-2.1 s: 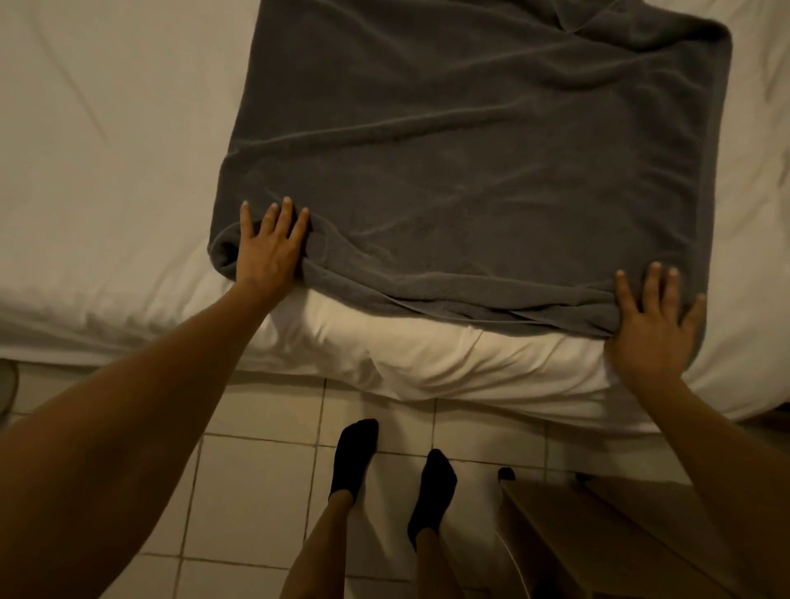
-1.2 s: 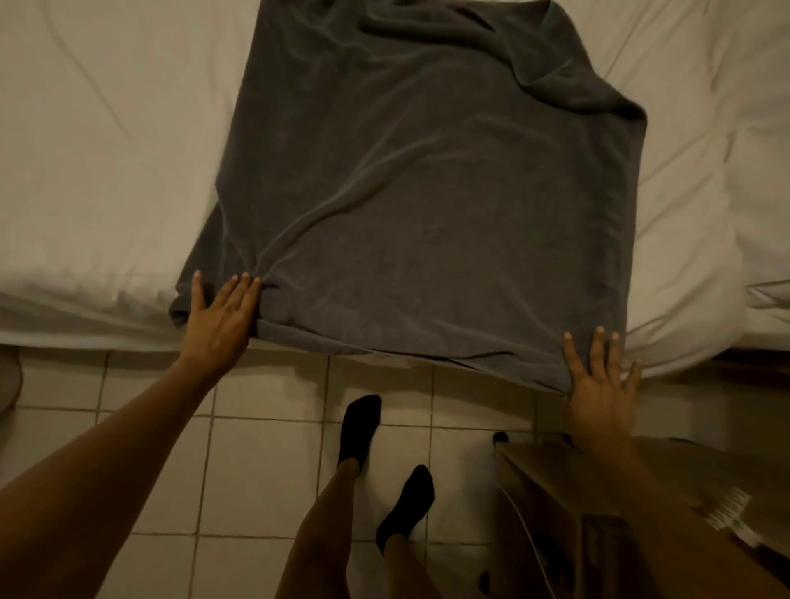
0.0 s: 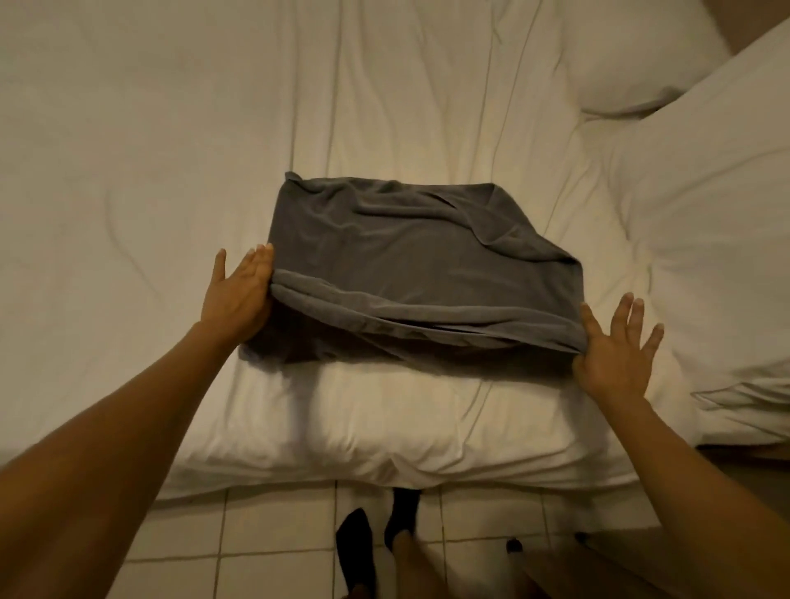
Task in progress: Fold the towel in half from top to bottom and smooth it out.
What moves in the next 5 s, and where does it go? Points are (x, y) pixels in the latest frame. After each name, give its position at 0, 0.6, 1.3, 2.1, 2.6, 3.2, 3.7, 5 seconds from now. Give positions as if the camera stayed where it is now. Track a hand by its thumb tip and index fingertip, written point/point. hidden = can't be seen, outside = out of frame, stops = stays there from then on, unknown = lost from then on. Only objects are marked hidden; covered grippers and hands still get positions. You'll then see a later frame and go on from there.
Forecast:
dark gray towel: (420, 282) (430, 251) (425, 245) (424, 240) (414, 253) (398, 346) (399, 341) (363, 332)
left hand: (271, 277)/(267, 243) (296, 179)/(290, 141) (356, 226)/(345, 203) (333, 294)/(330, 254) (310, 314)/(306, 278) (272, 422)/(270, 381) (264, 420)/(273, 370) (247, 296)/(274, 272)
right hand: (581, 354)/(590, 301) (558, 222)/(564, 177) (493, 239)/(504, 220) (488, 310)/(491, 270) (493, 326)/(489, 283) (480, 429)/(485, 379) (424, 430)/(442, 386) (212, 401)/(253, 364)

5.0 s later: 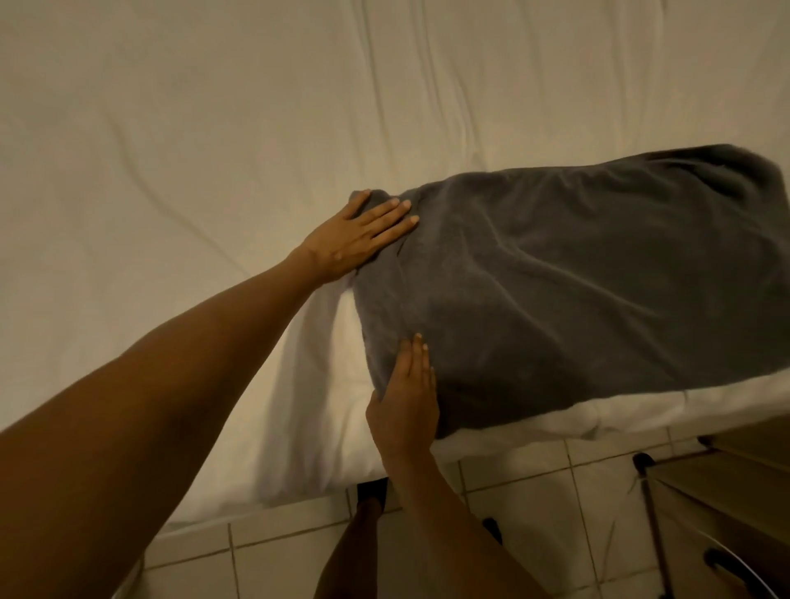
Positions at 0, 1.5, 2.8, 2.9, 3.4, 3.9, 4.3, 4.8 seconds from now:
dark gray towel: (570, 284) (727, 269) (727, 268) (726, 268) (706, 261) (730, 255) (740, 253) (733, 250)
left hand: (366, 254)/(409, 214) (762, 169)/(789, 146) outside outside (772, 209)/(759, 170) (762, 288)/(744, 241) (703, 392)/(690, 339) (689, 354)/(700, 306)
right hand: (366, 399)/(405, 344) (778, 334)/outside outside outside outside outside (776, 382)/outside (763, 369)/(780, 306)

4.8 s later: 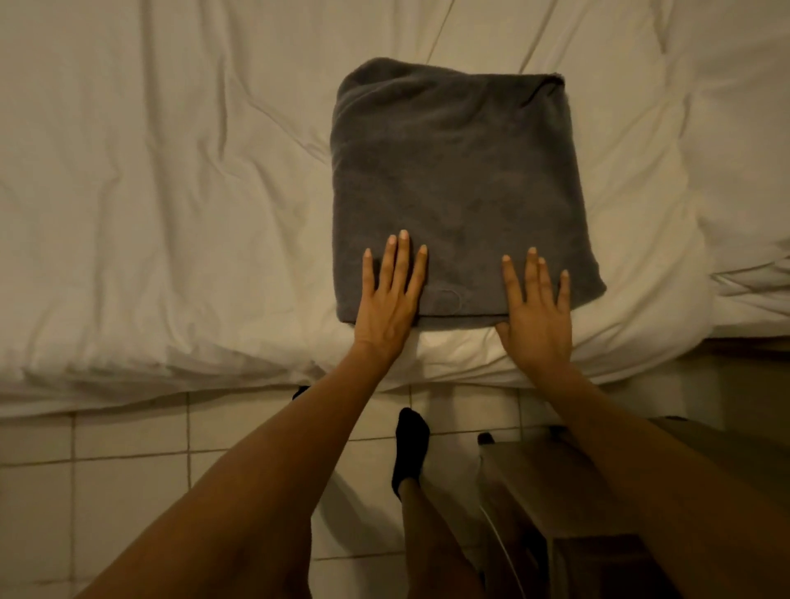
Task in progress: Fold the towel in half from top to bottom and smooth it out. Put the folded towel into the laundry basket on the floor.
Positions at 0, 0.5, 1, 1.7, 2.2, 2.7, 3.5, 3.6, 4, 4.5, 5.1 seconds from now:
dark gray towel: (459, 198) (461, 195) (460, 192) (443, 235) outside outside outside outside outside outside outside
left hand: (416, 302)/(413, 249) (421, 288)/(415, 244) (417, 287)/(406, 236) (252, 221)/(219, 39) outside unknown
right hand: (498, 329)/(511, 263) (507, 301)/(514, 244) (523, 304)/(521, 243) (616, 206)/outside (52, 328)/outside unknown

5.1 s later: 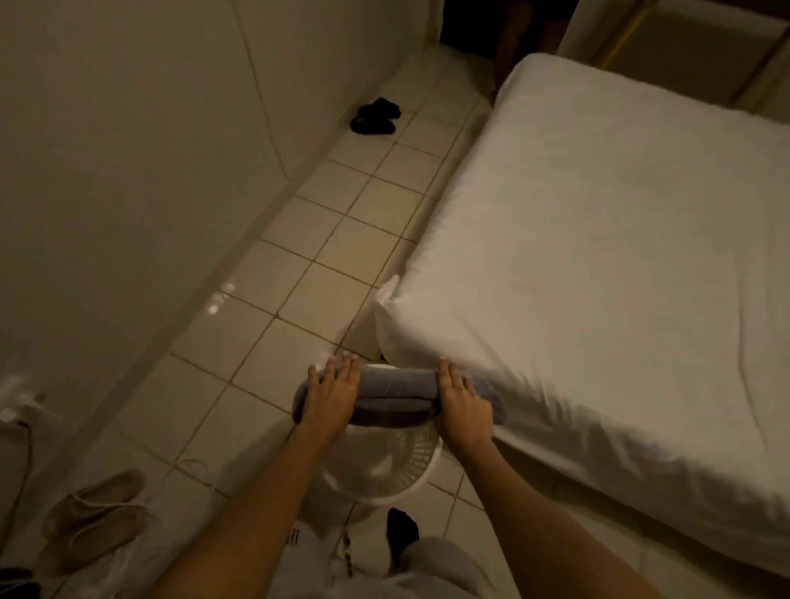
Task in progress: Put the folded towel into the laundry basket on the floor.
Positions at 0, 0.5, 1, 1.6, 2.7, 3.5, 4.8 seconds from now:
dark gray towel: (397, 394) (369, 405) (358, 438) (362, 420) (374, 424) (367, 428) (365, 430)
left hand: (345, 394)/(352, 351) (324, 384)/(352, 356) (321, 408)/(352, 387) (337, 412)/(358, 389) (362, 426)/(376, 403) (355, 436)/(371, 415) (356, 427)/(363, 416)
right hand: (436, 398)/(446, 356) (393, 455)/(421, 415) (378, 476)/(413, 445) (362, 464)/(393, 442) (370, 454)/(397, 435) (358, 459)/(384, 444) (364, 447)/(373, 447)

